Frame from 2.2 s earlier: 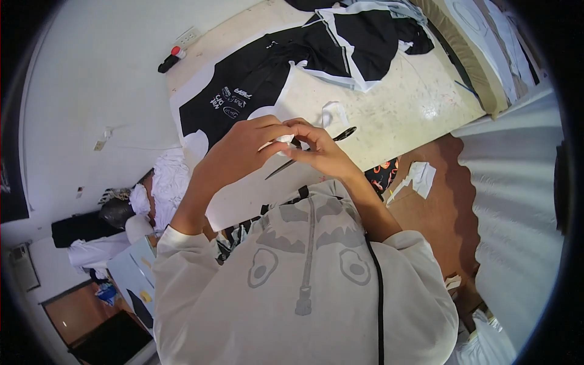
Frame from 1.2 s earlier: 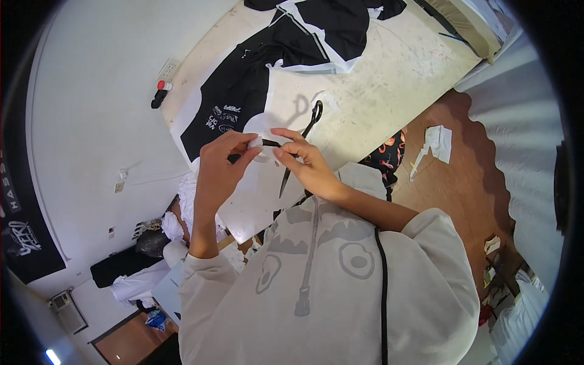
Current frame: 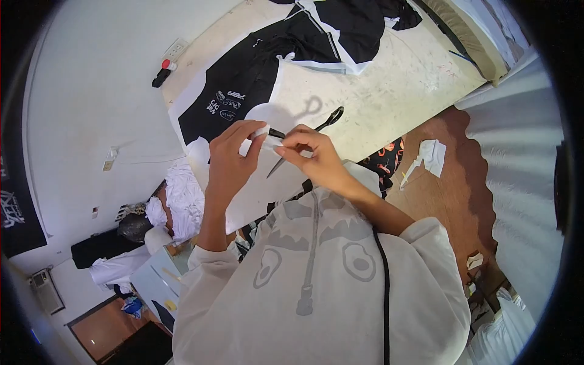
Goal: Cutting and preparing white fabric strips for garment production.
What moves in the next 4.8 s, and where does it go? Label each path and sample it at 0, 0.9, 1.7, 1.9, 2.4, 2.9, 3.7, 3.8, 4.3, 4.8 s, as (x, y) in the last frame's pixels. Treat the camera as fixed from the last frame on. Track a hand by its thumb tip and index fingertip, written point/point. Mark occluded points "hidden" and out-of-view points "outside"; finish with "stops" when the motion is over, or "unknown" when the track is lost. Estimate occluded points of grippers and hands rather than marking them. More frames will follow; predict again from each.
black-handled scissors: (315, 130) (298, 146) (302, 150) (295, 141) (292, 149) (297, 144) (296, 150) (294, 149) (302, 140) (301, 137)
white fabric strip: (269, 141) (385, 79) (306, 106) (320, 96) (314, 93) (319, 93) (324, 89) (322, 87) (298, 126) (279, 157)
left hand: (262, 137)/(263, 124) (262, 142)/(264, 128) (264, 150)/(259, 136) (264, 141)/(258, 128) (267, 150)/(266, 133) (257, 142)/(259, 130) (259, 140)/(258, 129) (256, 139)/(256, 127) (260, 146)/(260, 130) (257, 148)/(257, 131)

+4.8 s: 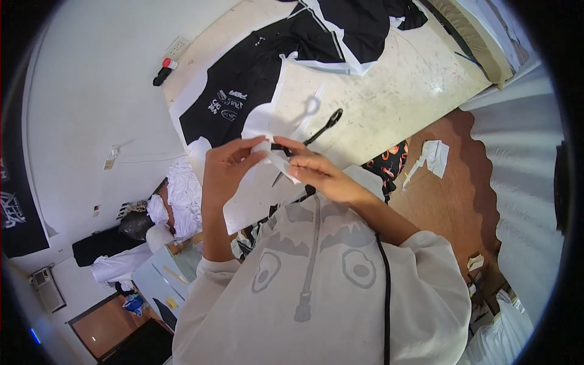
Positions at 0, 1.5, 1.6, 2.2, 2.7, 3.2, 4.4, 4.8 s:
black-handled scissors: (306, 143) (295, 155) (298, 157) (300, 154) (293, 157) (302, 158) (295, 157) (296, 156)
white fabric strip: (283, 164) (344, 132) (332, 70) (301, 109) (289, 130) (273, 134) (303, 113) (303, 114)
left hand: (260, 155)/(261, 137) (260, 163)/(259, 153) (261, 164)/(259, 155) (263, 160)/(255, 152) (262, 160)/(255, 151) (272, 165)/(262, 150) (263, 161)/(261, 148) (264, 162)/(261, 147)
right hand: (290, 173)/(289, 183) (407, 104)/(402, 134) (391, 10)/(386, 26) (283, 159)/(276, 145) (280, 138)/(277, 136) (272, 127)/(271, 125) (282, 182)/(281, 164) (276, 173)/(275, 169)

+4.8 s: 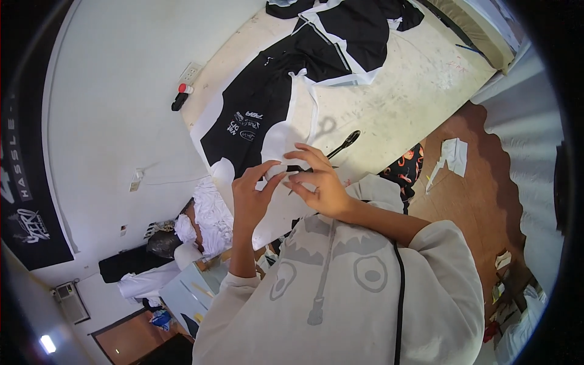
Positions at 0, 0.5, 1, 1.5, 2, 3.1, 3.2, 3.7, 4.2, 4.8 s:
black-handled scissors: (310, 169) (319, 165) (314, 167) (319, 165) (316, 170) (335, 160) (338, 163) (334, 159) (339, 153) (340, 159)
white fabric strip: (313, 128) (317, 141) (302, 176) (293, 185) (319, 157) (323, 125) (324, 130) (324, 123) (299, 156) (308, 165)
left hand: (280, 176)/(276, 163) (284, 174)/(284, 156) (285, 178)/(283, 152) (285, 169)/(295, 153) (302, 179)/(297, 175) (282, 169)/(281, 169) (285, 169)/(283, 169) (276, 160)/(278, 163) (292, 151)/(293, 158) (306, 165)/(303, 166)
right hand: (293, 186)/(291, 182) (284, 198)/(283, 193) (309, 183)/(309, 189) (290, 210)/(299, 216) (321, 146)/(323, 156) (296, 187)/(290, 170) (295, 190)/(290, 171) (299, 195)/(294, 177) (304, 174)/(305, 145) (304, 179)/(305, 180)

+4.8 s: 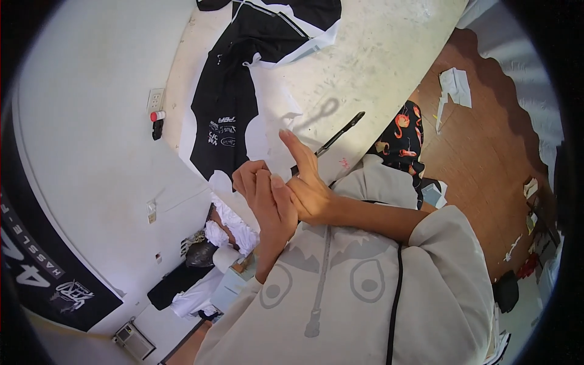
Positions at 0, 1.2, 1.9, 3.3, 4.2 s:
black-handled scissors: (318, 153) (290, 167) stops
white fabric strip: (283, 173) (266, 187) (263, 198) (291, 127) (250, 136)
left hand: (277, 178)/(277, 178) (240, 186)/(254, 180) (238, 187)/(249, 179) (271, 177)/(267, 169) (261, 173)/(246, 169)
right hand: (284, 189)/(288, 187) (275, 196)/(275, 183) (278, 228)/(283, 227) (301, 94)/(301, 89) (240, 110)/(247, 104)

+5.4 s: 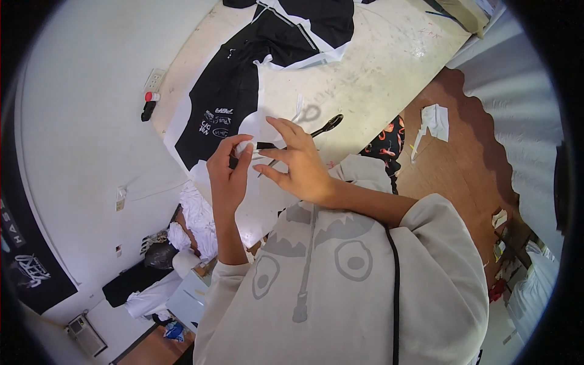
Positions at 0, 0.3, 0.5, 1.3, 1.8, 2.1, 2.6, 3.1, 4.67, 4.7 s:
black-handled scissors: (306, 137) (296, 143) (290, 155) (296, 151) (301, 153) (304, 155) (303, 154) (297, 153) stops
white fabric strip: (251, 149) (253, 150) (253, 150) (314, 83) (290, 84) (276, 82) (249, 84) (256, 146) (251, 152) (251, 152)
left hand: (249, 147)/(249, 139) (252, 146)/(251, 136) (250, 147)/(248, 138) (249, 153)/(251, 140) (257, 156)/(263, 142) (259, 158)/(265, 142) (252, 157)/(265, 144) (248, 153)/(256, 144) (249, 160)/(250, 150) (248, 159)/(250, 149)
right hand: (264, 171)/(263, 157) (259, 166)/(260, 155) (262, 160)/(261, 153) (371, 19)/(382, 56) (318, 15)/(317, 29) (285, 6)/(283, 20) (236, 15)/(238, 35) (250, 69)/(266, 65) (259, 161)/(255, 162) (259, 161)/(255, 162)

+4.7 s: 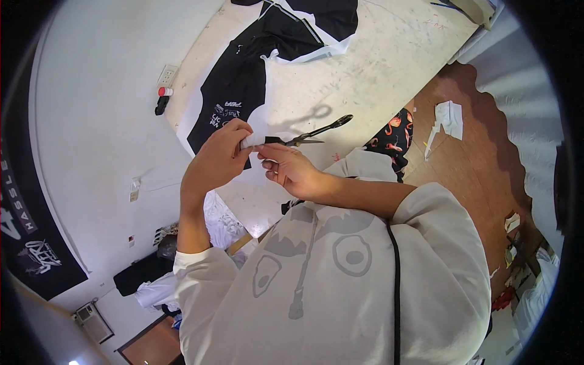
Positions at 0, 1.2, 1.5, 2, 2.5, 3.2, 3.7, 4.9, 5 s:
white fabric strip: (253, 141) (266, 123) (261, 124) (258, 123) (256, 133) (263, 141) (290, 133) (269, 122) (272, 118)
left hand: (249, 147)/(251, 138) (261, 133)/(262, 127) (256, 135)/(257, 131) (255, 136)/(254, 133) (254, 144)/(253, 142) (254, 144)/(258, 128) (258, 143)/(267, 132) (258, 142)/(253, 124) (258, 142)/(258, 129)
right hand: (261, 149)/(257, 150) (279, 131)/(273, 131) (273, 134)/(268, 134) (269, 135)/(264, 133) (263, 140)/(260, 143) (268, 155)/(265, 166) (263, 143)/(271, 176) (264, 112)/(275, 94) (272, 122)/(287, 93)

